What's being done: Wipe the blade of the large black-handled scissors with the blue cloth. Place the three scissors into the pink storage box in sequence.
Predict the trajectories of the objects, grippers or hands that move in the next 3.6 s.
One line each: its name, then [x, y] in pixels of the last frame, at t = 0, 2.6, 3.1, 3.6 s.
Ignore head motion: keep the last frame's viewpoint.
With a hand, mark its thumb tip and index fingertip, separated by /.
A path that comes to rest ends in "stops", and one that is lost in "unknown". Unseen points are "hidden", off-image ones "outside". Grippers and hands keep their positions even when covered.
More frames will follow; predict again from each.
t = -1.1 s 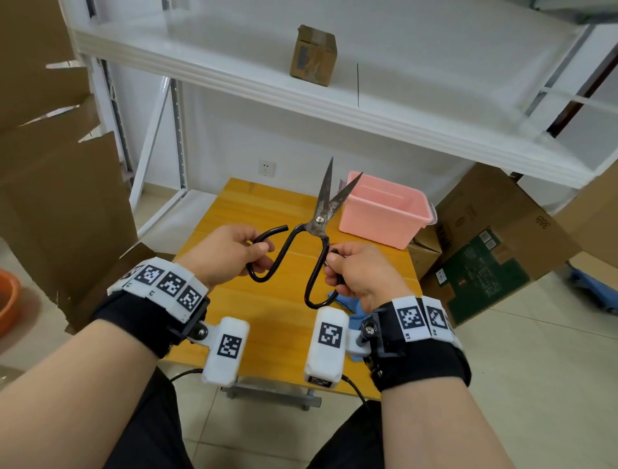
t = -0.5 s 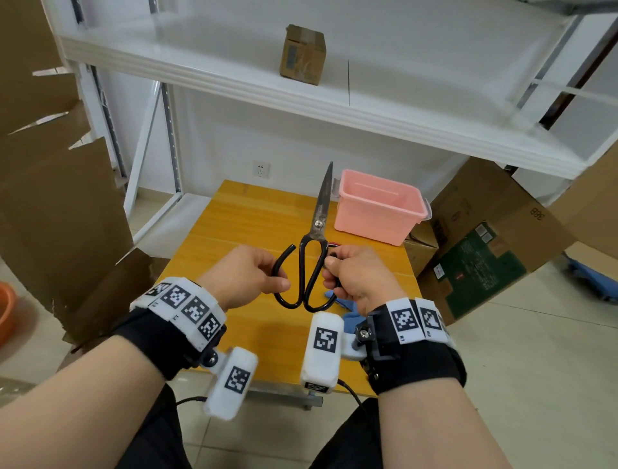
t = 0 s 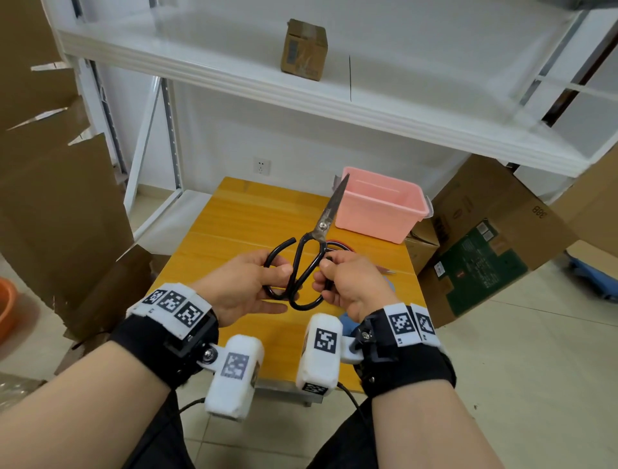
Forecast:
large black-handled scissors: [315, 242] hidden [349, 235] [349, 240]
pink storage box: [380, 205] [277, 200] [262, 234] [263, 225]
left hand: [291, 273]/[288, 270] [233, 167]/[235, 191] [231, 220]/[221, 219] [236, 204]/[229, 200]
right hand: [324, 259]/[317, 257] [303, 213]/[307, 220] [290, 223]/[292, 248] [328, 250]/[330, 254]

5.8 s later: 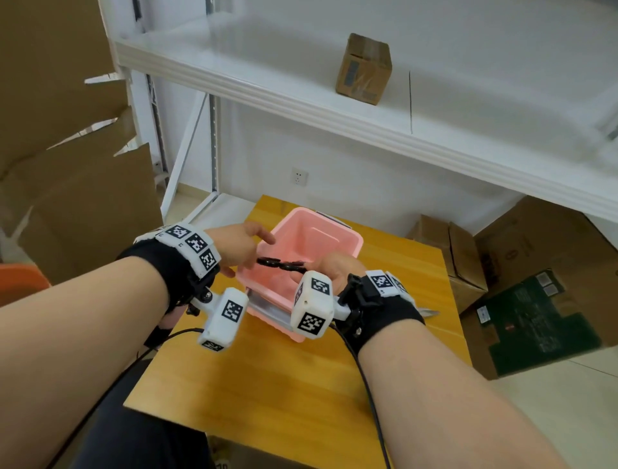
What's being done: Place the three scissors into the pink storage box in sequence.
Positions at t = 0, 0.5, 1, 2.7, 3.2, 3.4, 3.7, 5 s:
large black-handled scissors: hidden [285, 278] hidden [292, 280] [286, 251] [288, 253] [290, 275] [293, 271]
small dark-handled scissors: hidden hidden [380, 306] [325, 276] [302, 285] [286, 287] [297, 286] [297, 286]
red-handled scissors: [373, 306] [373, 306] [373, 306] [373, 306] hidden hidden hidden [388, 304]
left hand: [248, 265]/[274, 245] [275, 259]/[280, 238] [373, 257]/[380, 259] [288, 283]/[275, 281] [283, 256]/[283, 250] [282, 259]/[284, 253] [273, 279]/[280, 271] [315, 261]/[304, 264]

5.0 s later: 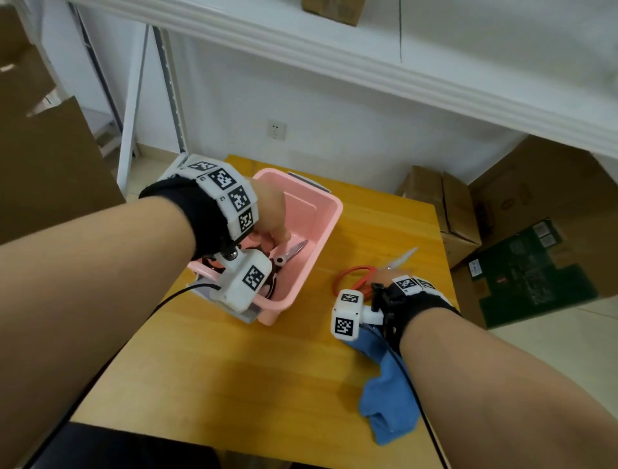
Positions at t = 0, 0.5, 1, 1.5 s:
large black-handled scissors: [263, 248] [256, 255] [240, 241] [241, 249]
red-handled scissors: [375, 275] [320, 217] [273, 256] [255, 258]
left hand: [286, 236]/[273, 240] [254, 257]/[243, 253] [235, 253]/[235, 246] [234, 265]/[235, 255]
right hand: [365, 283]/[360, 281] [319, 194]/[322, 192] [278, 233]/[276, 221] [281, 245]/[286, 255]

